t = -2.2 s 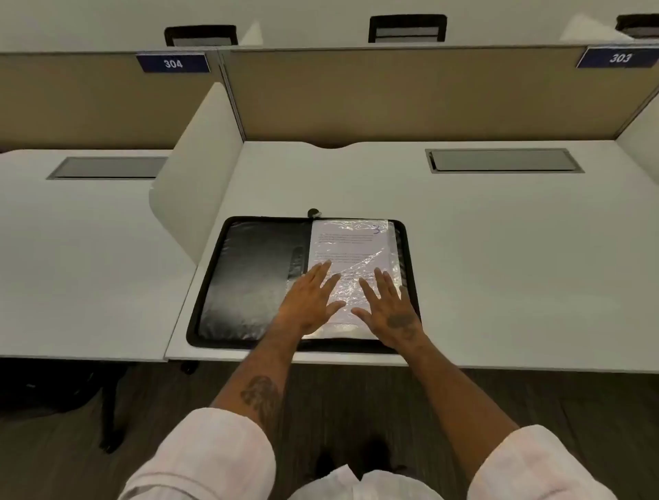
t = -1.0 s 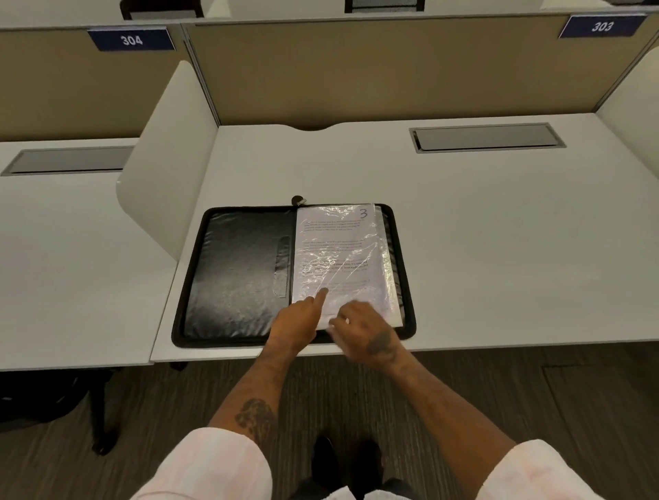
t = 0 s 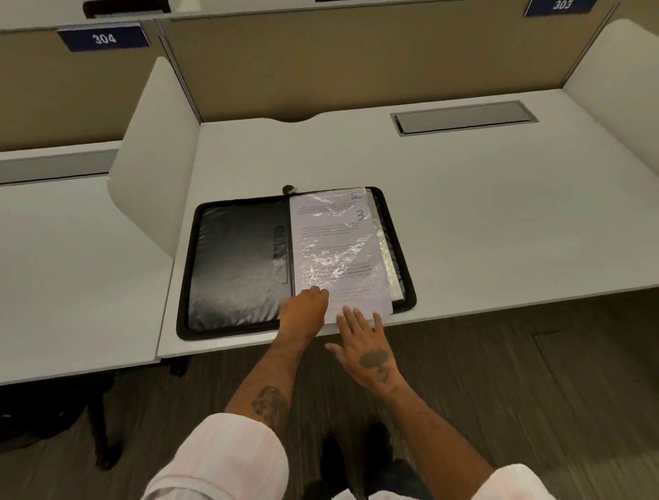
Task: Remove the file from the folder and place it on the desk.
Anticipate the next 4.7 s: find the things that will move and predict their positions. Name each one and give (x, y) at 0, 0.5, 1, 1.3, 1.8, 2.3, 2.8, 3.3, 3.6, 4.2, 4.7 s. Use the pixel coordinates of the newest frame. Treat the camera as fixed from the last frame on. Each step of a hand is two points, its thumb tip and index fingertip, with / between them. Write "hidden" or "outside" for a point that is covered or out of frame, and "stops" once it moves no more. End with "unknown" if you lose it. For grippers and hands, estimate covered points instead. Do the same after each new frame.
printed sheet marked 3: (341, 263) (341, 262) (339, 257) (337, 270) (342, 343) (439, 211) (461, 215) (455, 233) stops
clear plastic sleeve: (343, 249) (342, 248) (341, 247) (333, 245) (320, 240) (283, 248) (244, 262) stops
left hand: (316, 305)/(320, 297) (319, 300)/(318, 295) (333, 290)/(324, 283) (346, 272)/(340, 271) (326, 269)/(319, 266) (252, 250)/(258, 262) (198, 304)/(201, 301) (203, 304)/(198, 308) (199, 303)/(184, 303) (336, 308)/(327, 287) (321, 296)/(321, 301)
right hand: (329, 343)/(342, 319) (357, 311)/(357, 318) (354, 300)/(362, 298) (353, 307)/(354, 318) (377, 316)/(388, 331) (526, 184)/(535, 204) (488, 240)/(485, 246) (468, 266)/(468, 273) (448, 263)/(444, 283) (351, 312)/(358, 289) (342, 299)/(355, 285)

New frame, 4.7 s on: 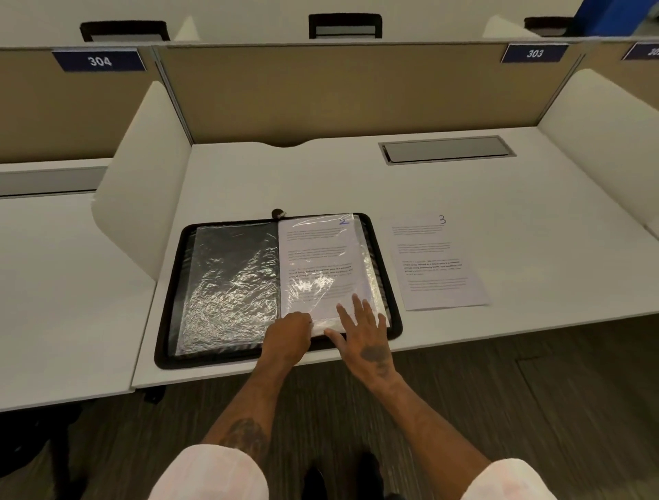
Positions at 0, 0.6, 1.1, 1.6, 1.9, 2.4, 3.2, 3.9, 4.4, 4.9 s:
printed sheet marked 2: (324, 266) (323, 267) (327, 291) (327, 292) (327, 295) (303, 337) (357, 225) (445, 248) (432, 258) (434, 258)
clear plastic sleeve: (329, 272) (328, 272) (330, 272) (329, 273) (329, 274) (308, 266) (227, 289) stops
left hand: (307, 323)/(307, 329) (301, 323)/(301, 315) (307, 325)/(304, 322) (309, 322)/(304, 323) (319, 317)/(310, 315) (299, 303)/(294, 304) (185, 327)/(172, 310) (183, 337)/(179, 326) (190, 339)/(184, 325) (308, 325)/(305, 303)
right hand: (328, 328)/(342, 313) (299, 342)/(314, 308) (325, 355)/(332, 366) (333, 336)/(333, 338) (326, 337)/(332, 331) (298, 375)/(309, 379) (438, 213)/(429, 229) (462, 275)/(459, 281) (443, 287)/(451, 304) (333, 332)/(338, 306)

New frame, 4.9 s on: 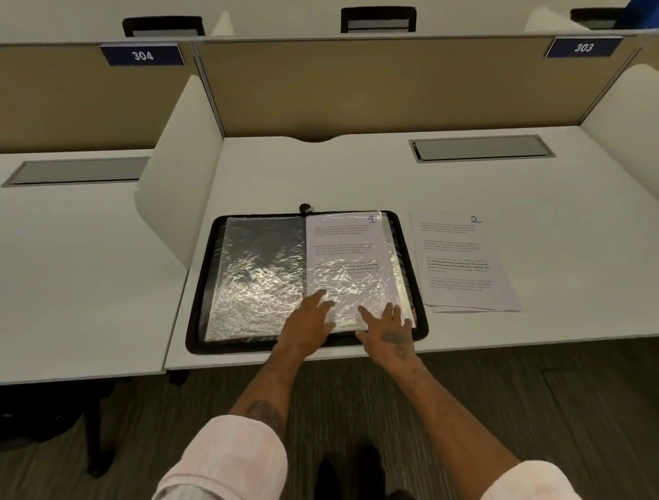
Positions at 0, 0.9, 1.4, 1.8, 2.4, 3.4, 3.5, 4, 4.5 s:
printed sheet marked 1: (351, 264) (350, 262) (352, 277) (352, 285) (348, 285) (349, 350) (355, 355) (399, 292) (480, 237)
clear plastic sleeve: (356, 271) (355, 269) (355, 270) (357, 269) (353, 270) (331, 263) (318, 262) (261, 263) (256, 282)
left hand: (333, 321)/(331, 298) (332, 304)/(331, 312) (334, 321)/(337, 302) (334, 316)/(337, 313) (330, 310)/(330, 318) (324, 286)/(323, 291) (314, 286)/(317, 300) (241, 304)/(243, 313) (215, 323)/(218, 324)
right hand: (358, 330)/(364, 304) (339, 349)/(344, 321) (338, 358)/(352, 340) (360, 347)/(357, 363) (348, 330)/(350, 331) (363, 376)/(369, 386) (384, 365)/(390, 378) (471, 261)/(462, 288) (508, 270)/(503, 265)

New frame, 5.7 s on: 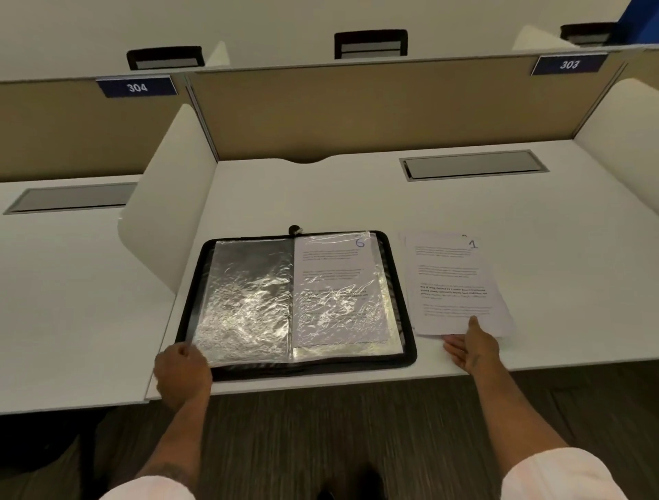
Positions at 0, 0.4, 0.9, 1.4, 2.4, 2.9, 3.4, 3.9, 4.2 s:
printed sheet marked 6: (339, 288) (339, 288) (339, 288) (339, 289) (336, 312) (330, 331) (328, 378) (360, 384) (386, 314)
clear plastic sleeve: (344, 295) (344, 295) (342, 292) (343, 293) (341, 293) (335, 294) (328, 297) (269, 288) (247, 304)
left hand: (191, 350)/(190, 351) (325, 343)/(320, 328) (324, 338)/(324, 337) (319, 340)/(322, 327) (321, 333)/(318, 336) (342, 326)/(335, 317) (319, 311)/(314, 319) (240, 328)/(245, 329) (202, 334)/(209, 339)
right hand: (470, 318)/(456, 332) (348, 347)/(356, 330) (336, 365)/(350, 328) (317, 376)/(330, 338) (343, 361)/(345, 364) (330, 387)/(337, 381) (339, 421)/(348, 423) (407, 369)/(407, 382) (454, 301)/(444, 313)

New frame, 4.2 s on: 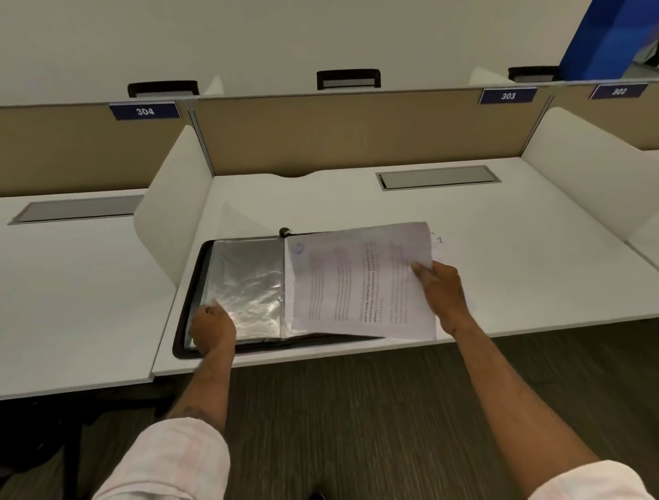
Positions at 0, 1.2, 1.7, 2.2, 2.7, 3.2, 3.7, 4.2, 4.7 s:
printed sheet marked 6: (362, 280) (422, 270) stops
printed sheet marked 5: (325, 267) (325, 267) (325, 267) (325, 267) (325, 267) (325, 267) (320, 279) (320, 285) (319, 278)
left hand: (209, 303)/(213, 311) (199, 333)/(186, 329) (299, 309)/(293, 292) (319, 325)/(314, 317) (317, 323)/(315, 315) (307, 308)/(305, 312) (289, 343)/(298, 318) (298, 330)/(294, 325) (300, 326)/(292, 324)
right hand: (414, 262)/(408, 274) (428, 291)/(432, 294) (358, 301)/(358, 301) (330, 329)/(338, 305) (341, 350)/(340, 326) (313, 344)/(310, 336) (304, 352)/(319, 340) (329, 336)/(326, 348) (326, 322)/(325, 331)

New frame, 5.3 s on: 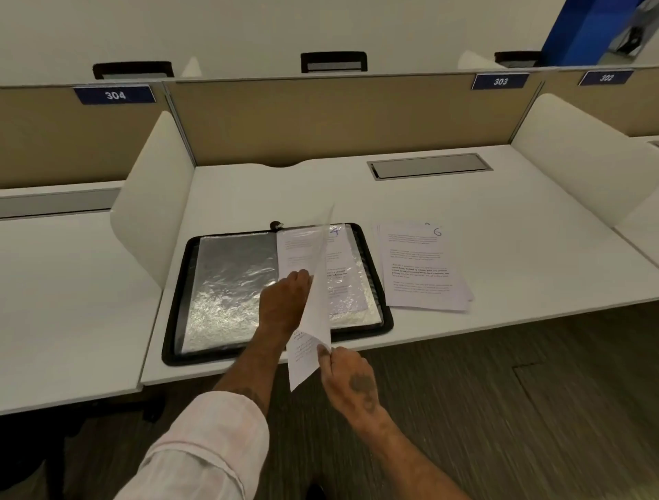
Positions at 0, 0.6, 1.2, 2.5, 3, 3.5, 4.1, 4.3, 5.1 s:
printed sheet marked 5: (312, 314) (313, 347) (382, 241) (421, 263) stops
printed sheet marked 4: (335, 271) (335, 271) (335, 271) (335, 271) (335, 271) (335, 271) (321, 286) stops
clear plastic sleeve: (314, 258) (257, 256) (229, 291) (232, 286) stops
left hand: (311, 298)/(301, 293) (236, 294)/(237, 309) (190, 327)/(196, 324) (247, 316)/(244, 302) (314, 329)/(307, 318) (302, 309)/(301, 313) (308, 321)/(309, 309) (309, 323)/(309, 314) (305, 314)/(304, 316)
right hand: (317, 350)/(327, 353) (344, 330)/(336, 326) (424, 262)/(418, 258) (346, 305)/(352, 292) (329, 340)/(333, 303) (311, 349)/(310, 328) (309, 364)/(323, 346) (323, 343)/(334, 344) (329, 321)/(330, 325)

